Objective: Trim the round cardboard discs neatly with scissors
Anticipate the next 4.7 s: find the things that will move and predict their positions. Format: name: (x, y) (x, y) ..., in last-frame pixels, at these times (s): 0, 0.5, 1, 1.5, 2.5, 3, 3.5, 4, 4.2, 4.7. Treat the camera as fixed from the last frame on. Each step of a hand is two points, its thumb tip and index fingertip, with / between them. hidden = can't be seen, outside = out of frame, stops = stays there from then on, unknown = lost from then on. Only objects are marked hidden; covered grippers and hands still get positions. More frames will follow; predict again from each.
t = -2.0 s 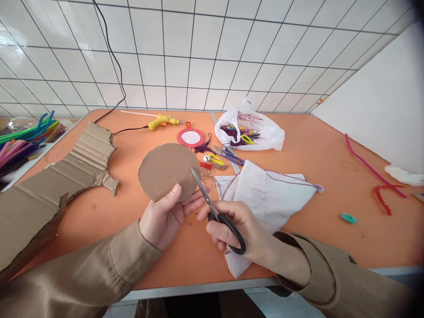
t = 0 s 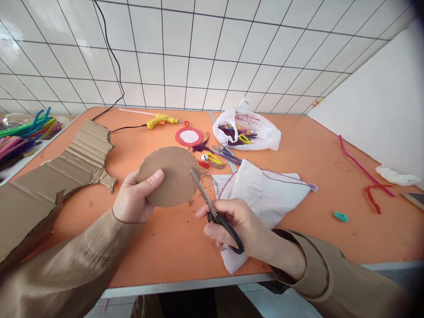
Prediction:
left hand: (170, 167)/(168, 169) (167, 166)/(167, 167) (164, 164)/(165, 164) (164, 166)/(164, 165) (170, 170)/(169, 169) (171, 169)/(170, 169) (164, 168)/(170, 167) (163, 165)/(173, 167) (161, 165)/(170, 163) (164, 163)/(166, 165)
right hand: (198, 230)/(197, 220) (200, 224)/(204, 226) (204, 235)/(202, 224) (206, 231)/(202, 222) (204, 230)/(201, 221) (199, 227)/(200, 220) (199, 229)/(201, 224) (198, 229)/(204, 226) (197, 228)/(203, 225) (214, 235)/(204, 230)

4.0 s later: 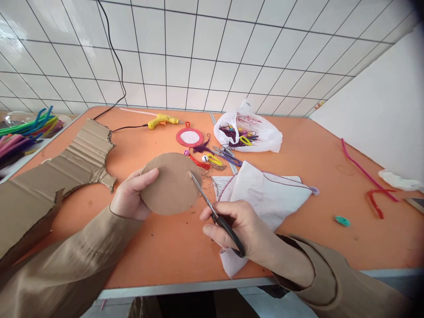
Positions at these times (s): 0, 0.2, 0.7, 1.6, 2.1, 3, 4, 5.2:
round cardboard disc: (170, 183) (169, 181) (168, 181) (164, 177) (156, 172) (165, 182) stops
black-handled scissors: (215, 215) (213, 213) (215, 216) (213, 216) (206, 229) (215, 217) (215, 220) (211, 220)
left hand: (163, 165)/(174, 167) (161, 165)/(170, 163) (165, 163)/(166, 165) (161, 163)/(160, 169) (154, 157)/(152, 161) (164, 162)/(163, 167) (166, 165)/(167, 168) (166, 165)/(163, 170)
right hand: (197, 231)/(204, 227) (196, 229)/(203, 227) (214, 237)/(204, 231) (220, 237)/(199, 232) (206, 259)/(194, 238) (220, 250)/(197, 226) (213, 245)/(198, 228) (201, 249)/(197, 227)

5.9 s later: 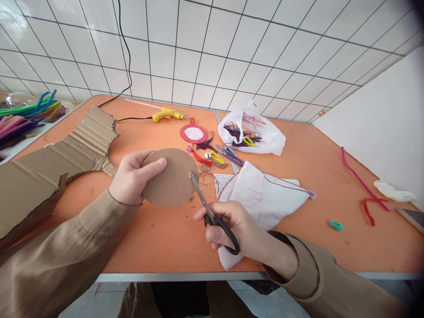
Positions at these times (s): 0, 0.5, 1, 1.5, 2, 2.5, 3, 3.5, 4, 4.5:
black-handled scissors: (211, 215) (212, 212) (212, 211) (212, 212) (212, 214) (212, 212) (214, 213) (211, 216) (212, 215) (218, 204)
left hand: (173, 157)/(171, 163) (173, 156)/(170, 163) (173, 156)/(168, 165) (173, 157)/(169, 161) (174, 158)/(171, 163) (173, 158)/(167, 165) (169, 155)/(165, 161) (173, 158)/(168, 164) (171, 167)/(176, 162) (164, 153)/(168, 153)
right hand: (199, 235)/(196, 222) (199, 225)/(202, 224) (196, 223)/(204, 225) (203, 233)/(199, 222) (199, 231)/(200, 225) (196, 226)/(206, 228) (215, 236)/(200, 225) (200, 238)/(196, 225) (197, 235)/(198, 221) (205, 219)/(198, 208)

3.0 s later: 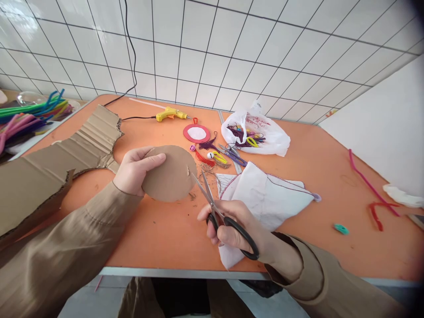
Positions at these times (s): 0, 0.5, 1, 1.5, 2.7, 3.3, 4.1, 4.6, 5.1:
round cardboard disc: (168, 173) (171, 177) (173, 174) (169, 167) (196, 196) (195, 189) (197, 200) (199, 194) (195, 191)
black-handled scissors: (216, 212) (213, 215) (214, 214) (220, 203) (240, 183) (233, 185) (233, 183) (235, 181) (236, 181)
left hand: (173, 154)/(169, 159) (176, 157)/(171, 163) (174, 165)/(179, 160) (167, 151)/(171, 152) (193, 187)/(202, 186) (189, 170)/(199, 169) (198, 188)/(208, 183) (197, 194)/(210, 182) (200, 190)/(199, 179)
right hand: (217, 233)/(201, 223) (201, 236)/(198, 223) (199, 233)/(199, 220) (207, 217)/(200, 207) (226, 189)/(218, 187) (217, 197)/(217, 191) (215, 198)/(216, 188) (218, 195)/(219, 185) (218, 189)/(217, 184)

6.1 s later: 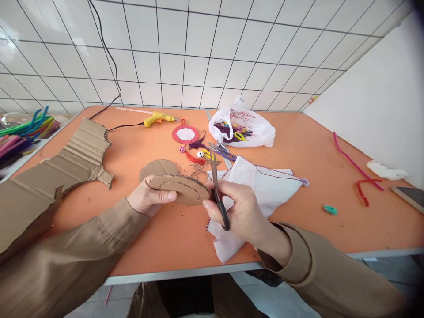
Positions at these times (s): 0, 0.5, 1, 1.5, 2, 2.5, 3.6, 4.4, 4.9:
round cardboard disc: (180, 189) (184, 199) (185, 198) (192, 175) (193, 174) (194, 176) (197, 177) (194, 172) (190, 170)
black-handled scissors: (217, 192) (218, 182) (217, 181) (229, 174) (225, 176) (226, 177) (226, 171) stops
left hand: (179, 194)/(188, 181) (183, 193)/(192, 185) (181, 191)/(194, 184) (191, 200)/(199, 194) (194, 197)/(191, 196) (196, 203)/(191, 201) (192, 196)/(190, 196) (192, 191)/(188, 189) (191, 189)/(188, 187)
right hand: (206, 200)/(205, 197) (205, 197)/(207, 193) (205, 192)/(212, 193) (207, 181)/(215, 179) (205, 183)/(209, 182) (205, 185)/(210, 180) (207, 179)/(214, 178) (203, 183)/(209, 180) (206, 182)/(214, 184)

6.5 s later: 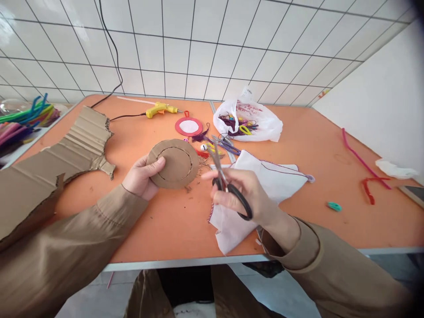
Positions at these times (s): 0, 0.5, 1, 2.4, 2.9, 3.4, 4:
round cardboard disc: (173, 163) (169, 161) (169, 165) (171, 179) (171, 183) (172, 187) (174, 187)
black-handled scissors: (223, 180) (212, 188) (211, 189) (211, 197) (212, 202) (215, 208) (216, 213)
left hand: (168, 156)/(172, 152) (165, 156)/(172, 145) (167, 164)/(175, 150) (177, 185)/(198, 165) (175, 190)/(202, 183) (181, 207)/(205, 196) (175, 201)/(195, 178)
right hand: (206, 194)/(204, 181) (200, 204)/(198, 196) (194, 212)/(221, 206) (190, 210)/(202, 203) (191, 207)/(187, 183) (192, 208)/(187, 185) (193, 210)/(189, 198)

